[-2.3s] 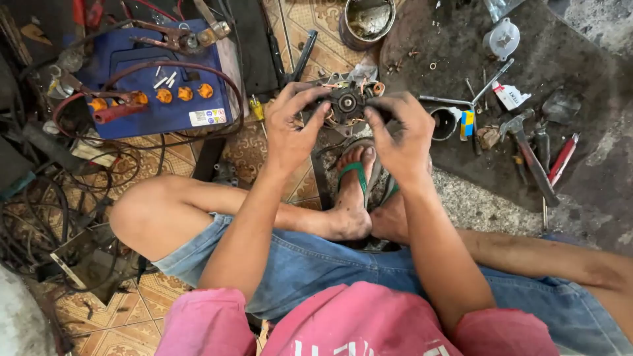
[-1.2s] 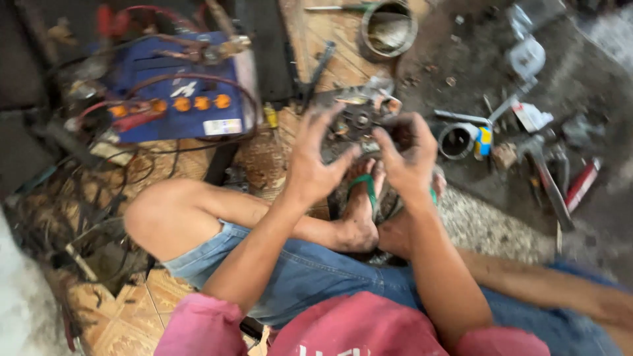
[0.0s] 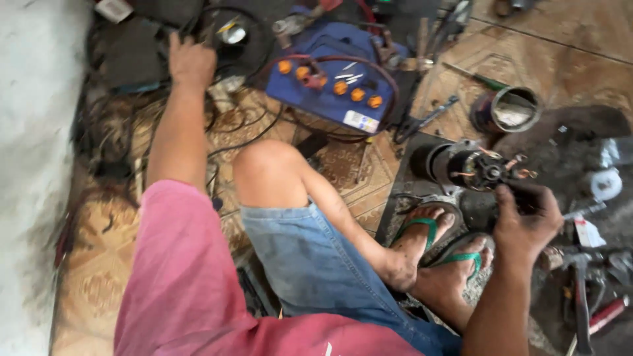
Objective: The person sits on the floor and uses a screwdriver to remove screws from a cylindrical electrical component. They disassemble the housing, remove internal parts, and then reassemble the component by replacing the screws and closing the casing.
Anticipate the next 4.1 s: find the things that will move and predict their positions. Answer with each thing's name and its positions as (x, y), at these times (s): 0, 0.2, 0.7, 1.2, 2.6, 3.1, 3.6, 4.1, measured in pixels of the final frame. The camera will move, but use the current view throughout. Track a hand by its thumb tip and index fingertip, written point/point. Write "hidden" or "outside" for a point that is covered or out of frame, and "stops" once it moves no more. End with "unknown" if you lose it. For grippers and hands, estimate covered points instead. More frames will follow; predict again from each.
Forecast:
starter motor with black brush holder: (479, 170) (480, 172) (480, 174) (482, 174) (494, 175) (505, 178) stops
left hand: (205, 61)/(210, 63) (207, 65)/(208, 72) (209, 72)/(212, 73) (218, 72)/(221, 65) (480, 173)/(497, 162) (498, 176)/(500, 161) (495, 192)/(502, 159) (491, 198)/(496, 159)

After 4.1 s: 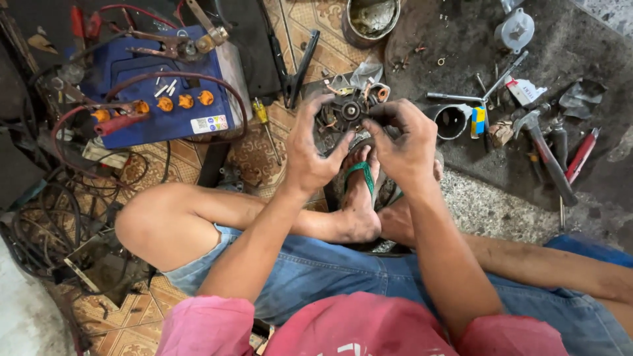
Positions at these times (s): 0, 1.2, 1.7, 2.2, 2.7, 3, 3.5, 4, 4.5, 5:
left hand: (352, 134)/(331, 95) (347, 135)/(328, 95) (351, 141)/(334, 94) (353, 139)/(336, 95) (353, 131)/(334, 90) (353, 130)/(335, 90) (353, 135)/(336, 93) (349, 131)/(335, 96) (332, 129)/(333, 94) (336, 125)/(329, 111)
right hand: (364, 118)/(371, 112) (342, 132)/(361, 83) (342, 146)/(359, 91) (340, 144)/(362, 85) (369, 119)/(378, 111) (370, 117)/(374, 112) (369, 116)/(385, 95) (333, 132)/(359, 84) stops

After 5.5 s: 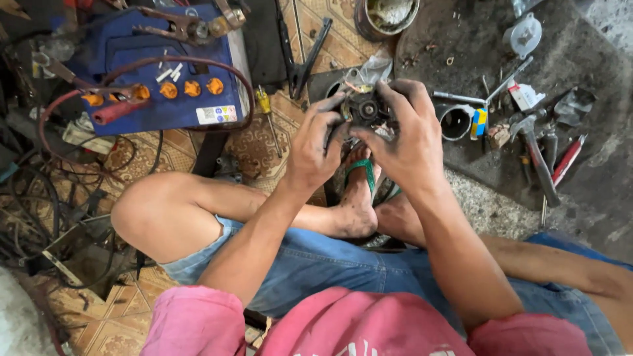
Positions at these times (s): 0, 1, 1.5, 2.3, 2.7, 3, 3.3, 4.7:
left hand: (350, 122)/(343, 120) (365, 127)/(360, 89) (376, 144)/(359, 89) (382, 125)/(390, 82) (369, 134)/(387, 93) (381, 129)/(370, 104) (382, 128)/(360, 94) (379, 134)/(351, 92)
right hand: (351, 131)/(382, 85) (393, 120)/(407, 81) (408, 121)/(408, 87) (389, 131)/(412, 106) (384, 127)/(393, 118) (385, 119)/(390, 112) (384, 123)/(391, 112) (381, 136)/(391, 118)

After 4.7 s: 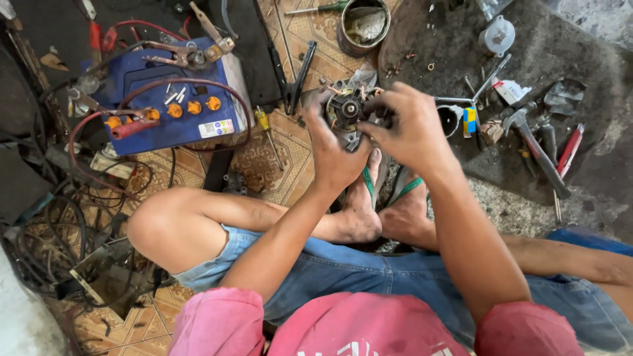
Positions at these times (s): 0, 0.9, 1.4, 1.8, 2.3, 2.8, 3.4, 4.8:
left hand: (360, 130)/(328, 93) (363, 129)/(328, 96) (358, 121)/(330, 95) (360, 128)/(331, 101) (356, 135)/(347, 121) (367, 128)/(358, 122) (360, 124)/(329, 105) (361, 125)/(330, 91)
right hand: (363, 133)/(369, 115) (362, 134)/(368, 124) (363, 132)/(369, 120) (359, 141)/(374, 122) (363, 134)/(361, 120) (366, 133)/(365, 121) (368, 127)/(369, 117) (381, 96)/(408, 87)

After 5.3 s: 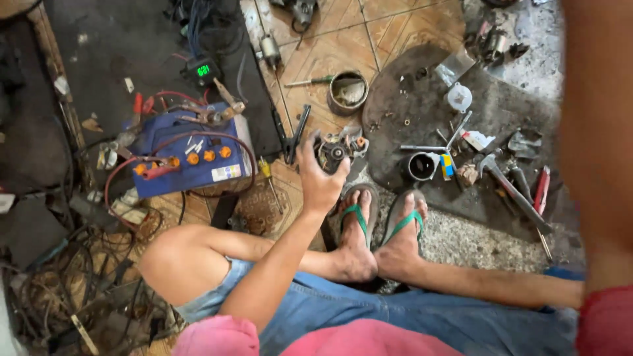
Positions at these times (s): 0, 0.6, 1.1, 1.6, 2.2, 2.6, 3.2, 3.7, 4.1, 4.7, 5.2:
left hand: (349, 165)/(316, 134) (333, 151)/(317, 130) (327, 142)/(313, 126) (349, 134)/(347, 122) (346, 139)/(344, 135) (347, 141)/(345, 135) (347, 144)/(345, 139) (340, 148)/(343, 141) (343, 143)/(340, 137) (346, 147)/(337, 139) (345, 142)/(335, 136)

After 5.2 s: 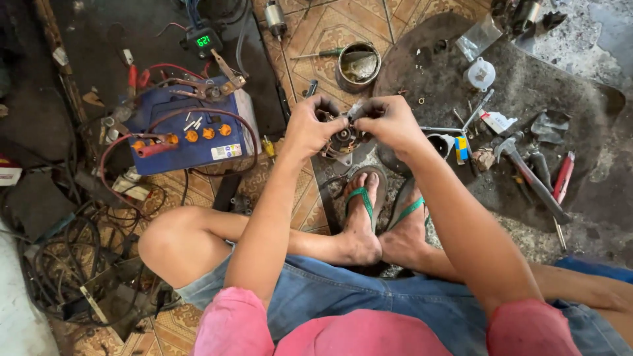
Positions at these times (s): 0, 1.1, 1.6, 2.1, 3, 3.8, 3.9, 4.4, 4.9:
starter motor with black brush holder: (343, 135) (331, 142) (333, 141) (333, 139) (328, 141) (329, 139) (329, 140) (341, 134) (344, 132)
left hand: (348, 119)/(337, 111) (318, 130)/(322, 117) (330, 129)/(336, 115) (330, 128)/(334, 116) (326, 129)/(329, 122) (327, 128)/(331, 119) (327, 128)/(330, 120) (333, 124)/(332, 117) (332, 128)/(326, 122)
right hand: (355, 125)/(357, 120) (336, 136)/(334, 123) (337, 133)/(341, 122) (335, 135)/(338, 121) (336, 137)/(338, 133) (333, 137)/(342, 134) (333, 136)/(343, 133) (355, 141)/(346, 126) (328, 169)/(326, 153)

